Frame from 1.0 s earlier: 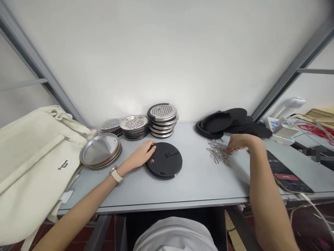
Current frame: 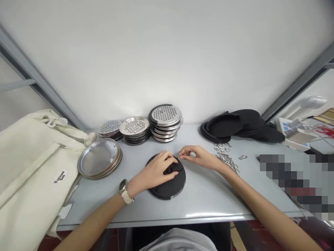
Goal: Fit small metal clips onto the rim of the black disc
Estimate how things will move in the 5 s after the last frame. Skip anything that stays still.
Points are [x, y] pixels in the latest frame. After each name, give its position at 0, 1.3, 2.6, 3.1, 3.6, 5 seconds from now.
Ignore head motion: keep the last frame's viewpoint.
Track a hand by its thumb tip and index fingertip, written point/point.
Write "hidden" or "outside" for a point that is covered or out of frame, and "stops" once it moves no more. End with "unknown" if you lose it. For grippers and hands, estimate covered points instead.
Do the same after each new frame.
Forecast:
black round disc: [165, 176] [157, 176] [159, 182] stops
small metal clip: [177, 155] [171, 163] [179, 170] [178, 170] [178, 168] [180, 171]
left hand: [176, 171]/[179, 164] [168, 171]/[167, 170] [175, 176]/[177, 172] stops
right hand: [181, 156]/[179, 158] [178, 169]/[170, 166] [184, 175]/[182, 179] [184, 173]/[180, 171] [183, 173]/[177, 172] [184, 171]/[184, 177]

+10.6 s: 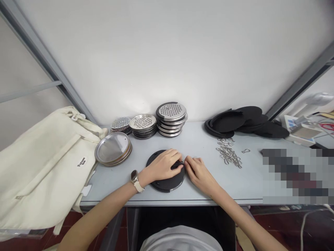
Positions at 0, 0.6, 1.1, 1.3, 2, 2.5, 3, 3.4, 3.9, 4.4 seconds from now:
left hand: [181, 166]/[181, 164] [182, 166]/[183, 161] [181, 166]/[185, 161] [182, 167]/[185, 161] [182, 164]/[185, 161] [178, 158]/[180, 162] [183, 167]/[184, 162] stops

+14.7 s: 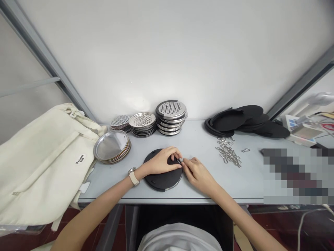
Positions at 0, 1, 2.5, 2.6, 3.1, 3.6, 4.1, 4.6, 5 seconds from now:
left hand: [180, 167]/[182, 160] [180, 166]/[181, 161] [181, 166]/[182, 162] [181, 166]/[182, 162] [180, 166]/[182, 162] [179, 166]/[181, 162] [180, 161]/[181, 163] stops

